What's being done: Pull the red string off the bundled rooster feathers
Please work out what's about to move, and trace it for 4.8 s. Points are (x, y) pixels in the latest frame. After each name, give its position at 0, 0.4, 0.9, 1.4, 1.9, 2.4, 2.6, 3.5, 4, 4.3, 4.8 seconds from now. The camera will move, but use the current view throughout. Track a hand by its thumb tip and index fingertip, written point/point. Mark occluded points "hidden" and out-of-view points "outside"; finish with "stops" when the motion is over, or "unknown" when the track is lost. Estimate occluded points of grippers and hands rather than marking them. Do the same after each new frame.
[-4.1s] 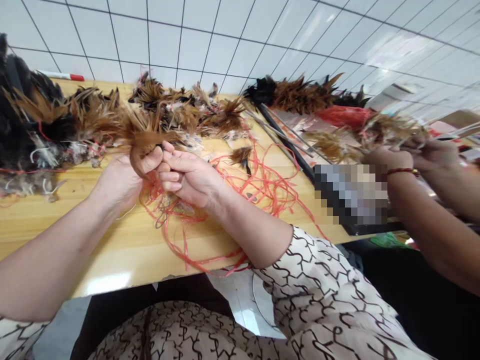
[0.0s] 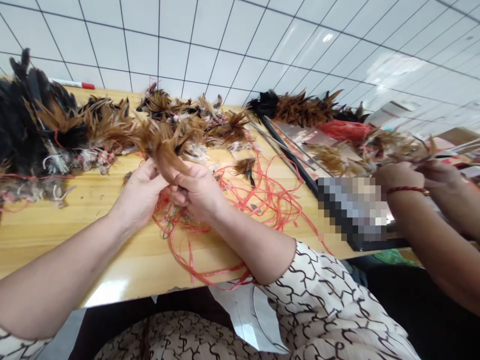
bunch of brown rooster feathers: (165, 150) (170, 149) (156, 149) (185, 160) (194, 160) (189, 162) (193, 158) (167, 123) (190, 140) (176, 131) (175, 131)
left hand: (187, 164)/(175, 172) (190, 169)/(174, 183) (173, 160)/(164, 167) (193, 180)/(173, 194) (171, 172)/(183, 179) (183, 180)/(169, 196) (173, 181)/(172, 193) (167, 147)/(165, 155) (193, 163)/(185, 172) (180, 156)/(177, 163) (176, 156)/(174, 163)
right hand: (164, 161)/(175, 179) (162, 160)/(173, 177) (152, 172)/(165, 186) (156, 177)/(173, 184) (172, 159)/(184, 175) (166, 163)/(179, 179) (167, 153)/(178, 168) (213, 122)/(219, 136) (202, 126)/(203, 148) (194, 137)/(193, 155) (176, 149)/(174, 167)

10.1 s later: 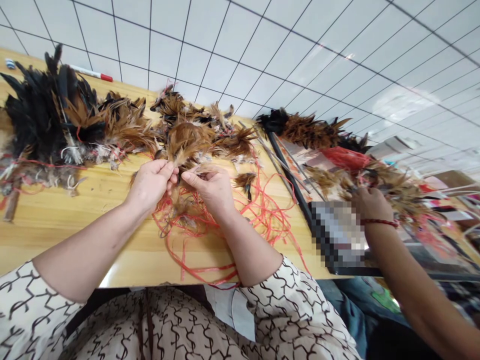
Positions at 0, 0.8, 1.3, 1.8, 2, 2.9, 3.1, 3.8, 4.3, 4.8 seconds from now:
bunch of brown rooster feathers: (185, 145) (194, 153) (193, 153) (192, 153) (193, 153) (192, 153) (192, 152) (194, 153) (201, 158) (215, 159)
left hand: (174, 166)/(179, 174) (185, 173)/(181, 185) (181, 172)/(183, 183) (178, 171)/(178, 184) (179, 171)/(180, 185) (179, 172)/(179, 185) (179, 171)/(178, 183) (182, 174)/(178, 186) (194, 176)/(183, 188) (192, 163)/(194, 177)
right hand: (176, 171)/(184, 179) (169, 187)/(180, 195) (181, 175)/(186, 189) (180, 175)/(189, 188) (183, 172)/(191, 186) (180, 174)/(185, 186) (182, 173)/(188, 185) (183, 172)/(189, 184) (183, 175)/(182, 179) (191, 162)/(190, 169)

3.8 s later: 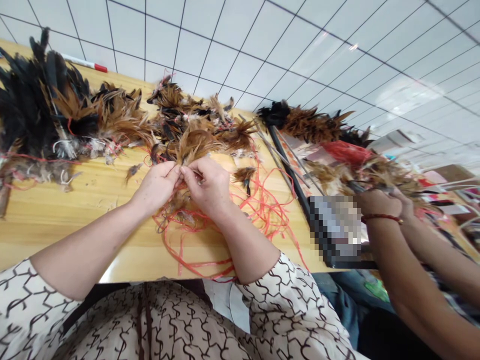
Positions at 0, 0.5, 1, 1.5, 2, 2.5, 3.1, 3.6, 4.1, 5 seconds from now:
bunch of brown rooster feathers: (192, 146) (199, 151) (213, 153) (209, 157) (207, 157) (207, 156) (194, 151) (163, 109) (162, 110) (186, 143)
left hand: (180, 168)/(175, 180) (192, 171)/(180, 183) (189, 157)/(191, 171) (190, 173)/(191, 185) (185, 174)/(180, 188) (185, 172)/(180, 186) (174, 163)/(169, 176) (151, 140)/(154, 148) (154, 142)/(156, 150) (177, 164)/(173, 173)
right hand: (180, 166)/(186, 178) (180, 168)/(179, 173) (188, 156)/(187, 163) (184, 155)/(190, 170) (182, 159)/(192, 171) (183, 157)/(191, 167) (214, 139)/(224, 150) (194, 179)/(197, 182) (171, 179)/(168, 184) (211, 146)/(215, 150)

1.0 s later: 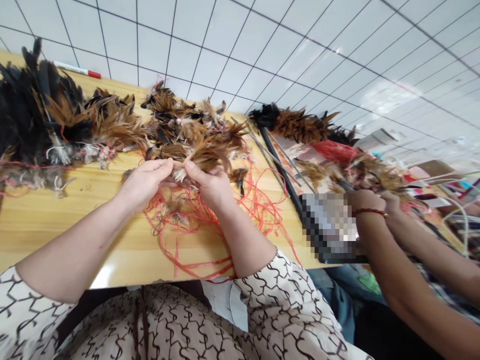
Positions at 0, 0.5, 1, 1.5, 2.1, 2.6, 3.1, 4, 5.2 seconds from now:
bunch of brown rooster feathers: (205, 155) (200, 159) (199, 159) (199, 159) (187, 154) (155, 114) (154, 115) (179, 147) (182, 131)
left hand: (182, 159)/(184, 173) (183, 175)/(185, 187) (178, 177)/(174, 190) (178, 175)/(173, 188) (167, 165)/(162, 179) (144, 144)/(147, 152) (147, 146)/(149, 154) (170, 166)/(166, 176) (164, 154)/(170, 164)
right hand: (180, 159)/(181, 165) (176, 158)/(183, 172) (175, 162)/(185, 173) (176, 160)/(184, 169) (205, 142)/(215, 153) (187, 181)/(191, 184) (166, 182)/(162, 187) (202, 149)/(206, 152) (172, 178)/(176, 183)

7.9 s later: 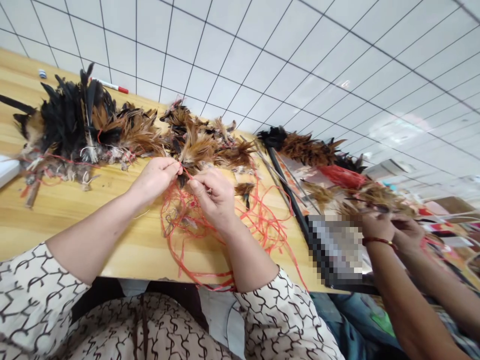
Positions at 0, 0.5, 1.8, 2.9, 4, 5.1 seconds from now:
bunch of brown rooster feathers: (197, 150) (215, 183) (206, 155) (199, 157) (190, 162) (186, 169)
left hand: (181, 165)/(179, 177) (188, 191)/(185, 192) (196, 178)/(195, 181) (193, 185)/(193, 185) (194, 189)/(188, 196) (184, 188)/(181, 191)
right hand: (190, 180)/(189, 191) (184, 187)/(189, 206) (212, 171)/(206, 180) (190, 184)/(188, 190) (196, 173)/(198, 177) (182, 177)/(189, 183)

